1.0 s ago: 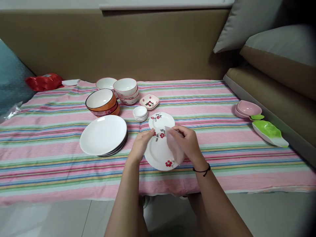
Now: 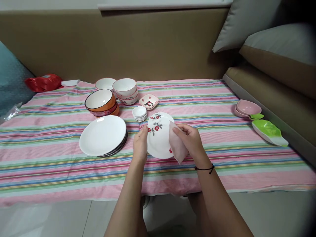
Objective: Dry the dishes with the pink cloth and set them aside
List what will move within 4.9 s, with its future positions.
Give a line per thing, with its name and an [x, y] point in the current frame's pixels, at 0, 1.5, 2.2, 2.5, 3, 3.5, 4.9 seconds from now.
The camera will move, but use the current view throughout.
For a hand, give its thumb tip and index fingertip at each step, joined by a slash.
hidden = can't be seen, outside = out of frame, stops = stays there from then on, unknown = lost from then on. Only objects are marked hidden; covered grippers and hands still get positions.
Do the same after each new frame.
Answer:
white plate with red flowers: [162, 140] [161, 142] [163, 132] [163, 128] [169, 151] [165, 147] [162, 124]
left hand: [148, 125]/[153, 126] [151, 127]/[157, 130] [151, 126]/[153, 124] [157, 129]/[156, 124] [164, 133]/[163, 146] [154, 128]/[162, 136] [154, 128]/[158, 125]
right hand: [174, 128]/[172, 129] [176, 129]/[181, 139] [177, 127]/[176, 130] [177, 129]/[177, 130] [172, 133]/[174, 133] [172, 127]/[179, 137] [178, 124]/[180, 133]

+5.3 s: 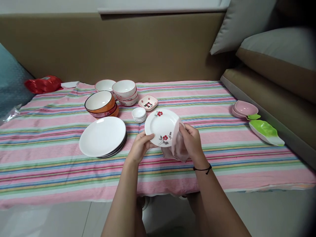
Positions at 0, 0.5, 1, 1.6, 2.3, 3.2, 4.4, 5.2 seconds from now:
white plate with red flowers: [162, 128] [162, 156] [164, 161] [161, 125] [162, 144] [160, 119] [162, 142] [158, 156]
pink cloth: [178, 144] [179, 146] [178, 147] [173, 143] [177, 144] [170, 139] [180, 143] [175, 146]
left hand: [156, 135]/[158, 132] [151, 134]/[160, 137] [156, 138]/[159, 143] [157, 130]/[159, 127] [151, 128]/[154, 138] [159, 130]/[151, 124] [151, 131]/[153, 133] [149, 136]/[150, 136]
right hand: [180, 124]/[184, 135] [172, 131]/[178, 142] [169, 132]/[175, 141] [175, 126]/[173, 128] [173, 127]/[177, 136] [164, 133]/[170, 129] [176, 125]/[176, 134] [167, 134]/[174, 140]

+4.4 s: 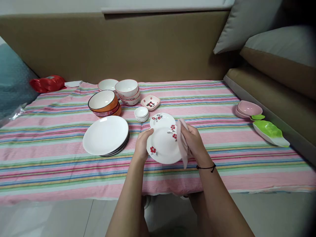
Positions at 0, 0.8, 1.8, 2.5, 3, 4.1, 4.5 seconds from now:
white plate with red flowers: [164, 142] [161, 155] [162, 129] [164, 126] [164, 157] [165, 135] [164, 137]
pink cloth: [183, 142] [178, 145] [177, 143] [175, 141] [178, 147] [175, 139] [172, 135]
left hand: [154, 130]/[156, 132] [151, 135]/[153, 135] [153, 130]/[154, 122] [160, 129]/[156, 119] [157, 134]/[163, 136] [156, 128]/[162, 125] [151, 126]/[157, 123]
right hand: [179, 125]/[179, 133] [170, 134]/[176, 139] [176, 128]/[177, 132] [178, 125]/[176, 125] [169, 136]/[171, 139] [163, 133]/[166, 116] [162, 134]/[156, 126]

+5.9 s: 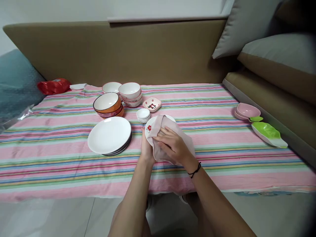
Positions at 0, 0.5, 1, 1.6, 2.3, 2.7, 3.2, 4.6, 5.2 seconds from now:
white plate with red flowers: [157, 133] [160, 138] [154, 135] [146, 131] [163, 136] [155, 133] [150, 131] [158, 137] [157, 137]
pink cloth: [169, 137] [169, 136] [166, 140] [165, 141] [171, 138] [166, 138] [169, 140] [162, 132] [162, 139]
left hand: [145, 127]/[158, 124] [147, 127]/[161, 122] [140, 126]/[155, 124] [129, 127]/[144, 118] [154, 129]/[161, 124] [142, 127]/[156, 124] [134, 126]/[148, 119] [145, 125]/[157, 123] [147, 126]/[158, 126]
right hand: [159, 143]/[151, 139] [153, 143]/[156, 125] [155, 146]/[147, 139] [158, 144]/[156, 135] [156, 149]/[161, 124] [155, 156]/[148, 133] [156, 144]/[155, 132] [159, 144]/[159, 125] [165, 139]/[156, 139]

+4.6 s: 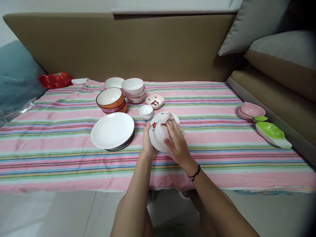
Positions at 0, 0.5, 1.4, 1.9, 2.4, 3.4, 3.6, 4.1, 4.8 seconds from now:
white plate with red flowers: [162, 133] [161, 133] [162, 132] [149, 128] [161, 132] [157, 130] [163, 133] [161, 130] [162, 133]
pink cloth: [167, 128] [167, 135] [167, 129] [163, 130] [166, 128] [169, 127] [166, 127] stops
left hand: [149, 121]/[161, 119] [151, 122]/[162, 122] [150, 122]/[158, 121] [132, 124]/[143, 119] [148, 122]/[158, 119] [141, 122]/[154, 117] [150, 122]/[161, 120] [146, 123]/[159, 119] [149, 123]/[159, 121]
right hand: [164, 140]/[164, 121] [170, 136]/[160, 135] [163, 137]/[156, 126] [152, 150]/[148, 138] [158, 142]/[158, 125] [168, 136]/[164, 128] [164, 137]/[162, 127] [163, 143]/[159, 139] [162, 140]/[159, 126]

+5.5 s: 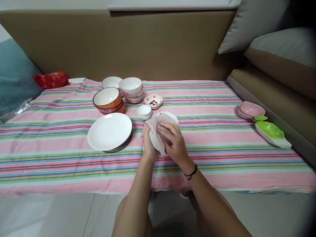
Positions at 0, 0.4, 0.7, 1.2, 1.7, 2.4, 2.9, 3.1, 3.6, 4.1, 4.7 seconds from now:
white plate with red flowers: [159, 134] [159, 135] [161, 137] [158, 131] [161, 133] [148, 126] [149, 128] [152, 124] [167, 134] [162, 133] [161, 136]
pink cloth: [157, 133] [157, 134] [159, 136] [169, 128] [165, 129] [160, 129] [162, 127] [163, 130] [180, 135] [167, 126] [164, 135]
left hand: [148, 123]/[157, 120] [149, 124]/[163, 120] [155, 125]/[169, 125] [141, 122]/[158, 117] [155, 123]/[164, 119] [134, 122]/[149, 116] [133, 122]/[152, 116] [137, 120]/[157, 119] [152, 120]/[162, 121] unknown
right hand: [162, 136]/[155, 130] [159, 141]/[153, 130] [158, 141]/[158, 126] [166, 132]/[164, 121] [160, 136]/[157, 121] [157, 144]/[150, 135] [160, 141]/[153, 136] [166, 135]/[163, 136] [187, 120]/[179, 125] [166, 132]/[160, 123] [165, 134]/[166, 123]

